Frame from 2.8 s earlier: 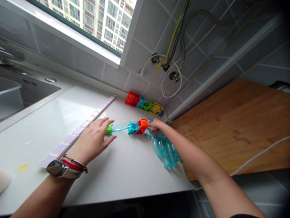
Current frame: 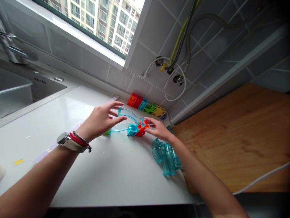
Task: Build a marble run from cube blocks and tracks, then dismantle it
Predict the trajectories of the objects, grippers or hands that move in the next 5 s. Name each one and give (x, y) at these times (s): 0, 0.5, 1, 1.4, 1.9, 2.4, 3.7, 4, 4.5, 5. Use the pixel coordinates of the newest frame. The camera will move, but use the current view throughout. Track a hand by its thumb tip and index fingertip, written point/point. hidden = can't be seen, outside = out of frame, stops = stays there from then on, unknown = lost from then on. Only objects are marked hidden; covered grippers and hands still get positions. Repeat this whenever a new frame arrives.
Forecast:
wavy clear teal track: (131, 117) (132, 115) (132, 115) (132, 114) (131, 115) (129, 115) (129, 114) (128, 113) stops
green cube block: (153, 107) (153, 107) (153, 106) (153, 106) (156, 104) (149, 121) (148, 121) stops
right hand: (145, 130)/(143, 119) (158, 113)/(158, 112) (152, 110)/(152, 103) (153, 110)/(152, 104) (155, 107)/(155, 100) (150, 126)/(146, 115) (145, 131)/(147, 113) (143, 129)/(149, 111) (145, 128)/(146, 114) (143, 130)/(143, 119)

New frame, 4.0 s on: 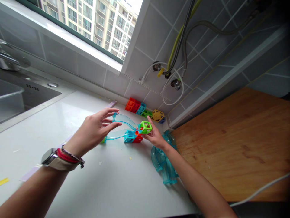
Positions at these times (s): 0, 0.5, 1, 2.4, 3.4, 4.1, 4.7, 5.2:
left hand: (124, 124)/(120, 112) (123, 124)/(119, 111) (122, 123)/(119, 111) (117, 124)/(115, 111) (119, 124)/(115, 112) (118, 124)/(116, 112) (117, 125)/(116, 112) (116, 126)/(115, 112)
right hand: (142, 136)/(148, 117) (144, 135)/(145, 119) (142, 137)/(142, 125) (147, 111)/(148, 108) (161, 114)/(162, 111) (133, 108)/(132, 101) (133, 108)/(132, 104) (133, 105)/(135, 102)

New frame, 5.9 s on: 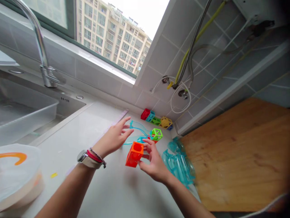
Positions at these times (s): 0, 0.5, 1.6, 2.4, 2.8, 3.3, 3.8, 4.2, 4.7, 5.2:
orange double-cube block: (135, 154) (135, 142) (140, 140) (138, 143) (142, 135) (143, 135) (140, 137) (141, 136) (143, 137) (139, 137)
left hand: (134, 130)/(131, 118) (135, 138)/(132, 121) (132, 139)/(130, 116) (129, 140)/(129, 121) (131, 129)/(126, 110) (135, 134)/(129, 111) (129, 135)/(130, 119) (132, 139)/(131, 122) (135, 137)/(131, 126) unknown
right hand: (138, 163)/(142, 142) (125, 147)/(130, 130) (140, 130)/(135, 128) (126, 139)/(129, 128) (132, 137)/(133, 125) (141, 132)/(136, 124) (143, 131)/(137, 124) (143, 131)/(137, 124) (143, 130)/(135, 124) (138, 133)/(138, 122)

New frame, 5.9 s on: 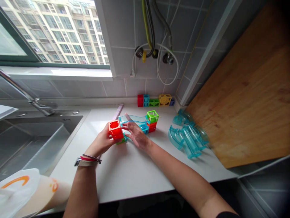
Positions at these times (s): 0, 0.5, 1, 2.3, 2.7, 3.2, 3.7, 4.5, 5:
left hand: (122, 137)/(119, 125) (123, 137)/(121, 126) (123, 131)/(118, 122) (124, 131)/(120, 120) (124, 130)/(120, 120) (123, 126)/(117, 116) (121, 126)/(117, 116) (114, 131)/(112, 122) (122, 138)/(119, 128)
right hand: (128, 121)/(125, 115) (128, 120)/(125, 113) (129, 119)/(124, 115) (131, 117)/(116, 122) (130, 118)/(119, 116) (132, 117)/(122, 115) (132, 120)/(125, 117) (139, 149)/(137, 145) (130, 141)/(128, 133)

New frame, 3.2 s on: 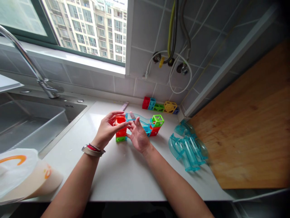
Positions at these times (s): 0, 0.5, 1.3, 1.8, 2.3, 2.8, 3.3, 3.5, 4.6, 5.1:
yellow cube block: (170, 107) (170, 107) (170, 107) (170, 107) (170, 107) (170, 107) (170, 107) (170, 107) (168, 106) (169, 99)
left hand: (129, 124)/(124, 113) (127, 124)/(124, 113) (119, 128)/(118, 118) (125, 137)/(122, 126) (128, 137)/(120, 120) (113, 128)/(106, 116) (116, 132)/(106, 120) (121, 136)/(109, 122) (123, 137)/(111, 124) (118, 133)/(107, 122)
right hand: (139, 117)/(130, 113) (139, 120)/(131, 116) (139, 151)/(137, 146) (131, 141)/(130, 132) (131, 142)/(129, 139) (174, 107)/(169, 107) unknown

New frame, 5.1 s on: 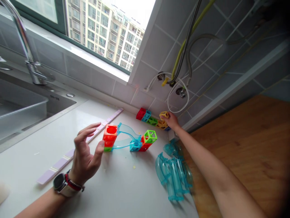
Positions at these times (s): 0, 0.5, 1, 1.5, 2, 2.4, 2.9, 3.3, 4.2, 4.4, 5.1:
wavy clear teal track: (129, 131) (129, 131) (128, 130) (127, 129) (129, 130) (132, 129) (134, 133) (136, 134) (145, 137) stops
yellow cube block: (164, 116) (114, 120) (110, 125) (111, 126) (112, 125) (112, 124) (112, 124) (111, 123) (112, 123) (112, 123) (113, 121)
left hand: (106, 144)/(97, 129) (92, 126)/(100, 108) (108, 136)/(109, 120) (110, 136)/(110, 120) (109, 135)/(109, 117) (111, 137)/(107, 116) (113, 134)/(111, 118) (113, 134)/(112, 119) (115, 134)/(114, 121) (116, 134)/(115, 121) (118, 134)/(116, 123)
right hand: (161, 116)/(163, 115) (111, 128)/(113, 112) (108, 132)/(106, 114) (124, 138)/(121, 126) (125, 138)/(125, 127) (126, 136)/(125, 125) (127, 138)/(125, 126) (126, 139)/(123, 126) (141, 136)/(139, 117) (152, 146)/(148, 124) (147, 147)/(148, 135)

